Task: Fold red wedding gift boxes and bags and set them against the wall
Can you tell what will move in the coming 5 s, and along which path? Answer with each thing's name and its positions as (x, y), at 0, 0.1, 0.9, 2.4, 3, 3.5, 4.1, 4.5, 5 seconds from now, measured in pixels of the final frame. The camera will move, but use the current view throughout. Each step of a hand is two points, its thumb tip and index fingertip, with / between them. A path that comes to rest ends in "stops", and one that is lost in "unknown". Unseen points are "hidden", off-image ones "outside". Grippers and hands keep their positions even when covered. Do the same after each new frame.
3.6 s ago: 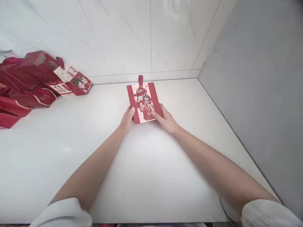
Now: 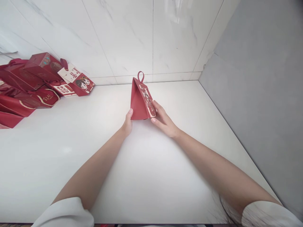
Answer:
red gift bag with bride-and-groom print and ribbon loop: (142, 102) (143, 102) (145, 103) (148, 101) stops
left hand: (130, 107)/(142, 103) (131, 107)/(141, 103) (130, 106)/(140, 101) (134, 106)/(142, 105) (127, 106)/(142, 104) (142, 110)/(139, 103) stops
right hand: (152, 119)/(152, 100) (150, 120)/(153, 100) (152, 115)/(158, 100) (158, 110)/(162, 100) (162, 108)/(162, 99) (161, 109)/(157, 105) (158, 109)/(158, 106) stops

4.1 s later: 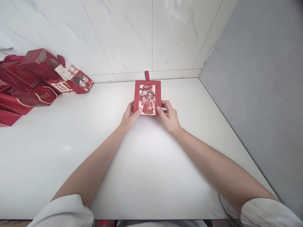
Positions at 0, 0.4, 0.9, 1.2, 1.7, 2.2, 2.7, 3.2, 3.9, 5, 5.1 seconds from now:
red gift bag with bride-and-groom print and ribbon loop: (147, 98) (147, 98) (147, 98) (147, 98) (147, 98) (148, 98) (147, 97) (153, 105) (148, 107) (139, 105) (138, 104)
left hand: (142, 108)/(139, 101) (143, 108)/(140, 102) (142, 107)/(139, 102) (142, 107)/(139, 102) (142, 107)/(139, 102) (141, 107)/(139, 102) (141, 107)/(138, 101) (147, 116)/(142, 100) (145, 113)/(140, 100) (140, 116)/(139, 109) (140, 115)/(140, 110)
right hand: (157, 107)/(157, 104) (157, 106)/(157, 104) (157, 105)/(157, 104) (158, 105)/(157, 105) (157, 104)/(157, 105) (158, 104)/(157, 105) (157, 104)/(157, 104) (154, 112)/(164, 89) (152, 114)/(156, 95) (151, 114)/(155, 97) (151, 114)/(155, 98)

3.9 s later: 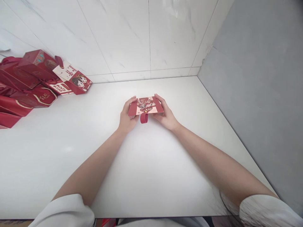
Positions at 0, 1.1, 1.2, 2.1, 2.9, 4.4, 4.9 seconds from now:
red gift bag with bride-and-groom print and ribbon loop: (146, 106) (138, 105) (137, 103) (139, 102) stops
left hand: (143, 113)/(138, 100) (139, 115)/(138, 109) stops
right hand: (150, 114)/(154, 94) (149, 114)/(153, 97) (149, 113)/(154, 97) (149, 114)/(154, 95) (147, 115)/(152, 100) stops

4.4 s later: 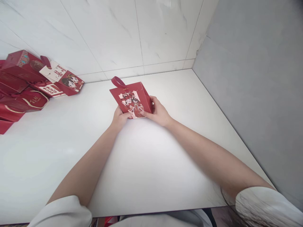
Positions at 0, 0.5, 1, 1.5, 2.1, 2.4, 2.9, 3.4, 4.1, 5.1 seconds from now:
red gift bag with bride-and-groom print and ribbon loop: (133, 100) (133, 100) (132, 104) (142, 107) (138, 105) (139, 106) (143, 99) (149, 95) (148, 94) (143, 100)
right hand: (141, 113)/(145, 98) (140, 113)/(145, 98) (140, 115)/(145, 98) (141, 115)/(145, 94) (144, 110)/(141, 104) (138, 119)/(139, 105) (149, 104)/(146, 91) (163, 89)/(147, 92) (163, 88)/(147, 94) (155, 94)/(150, 97)

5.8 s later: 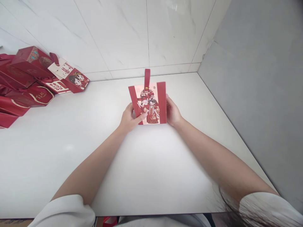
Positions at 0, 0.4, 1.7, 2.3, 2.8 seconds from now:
red gift bag with bride-and-groom print and ribbon loop: (149, 104) (159, 120) (141, 105) (146, 104) (147, 103)
left hand: (146, 115)/(143, 105) (151, 121)/(148, 108) (125, 109)/(139, 101) (138, 120)/(142, 98) (143, 121)/(142, 98)
right hand: (165, 93)/(152, 98) (172, 89)/(156, 99) (149, 113)/(152, 98) (151, 111)/(154, 97) (151, 111)/(153, 98)

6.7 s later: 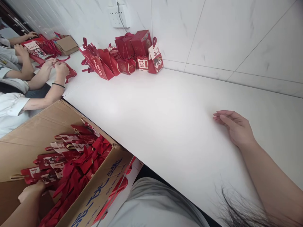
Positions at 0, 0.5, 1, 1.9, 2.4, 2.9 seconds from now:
red and cream gift box with cartoon couple faces: (156, 59) (156, 59) (156, 59) (158, 53) (221, 90) (229, 99)
right hand: (220, 115)/(218, 113) (219, 113)/(215, 112) (219, 111)/(214, 111) (219, 107)/(213, 109) (235, 103)/(234, 96) (241, 103)/(234, 96)

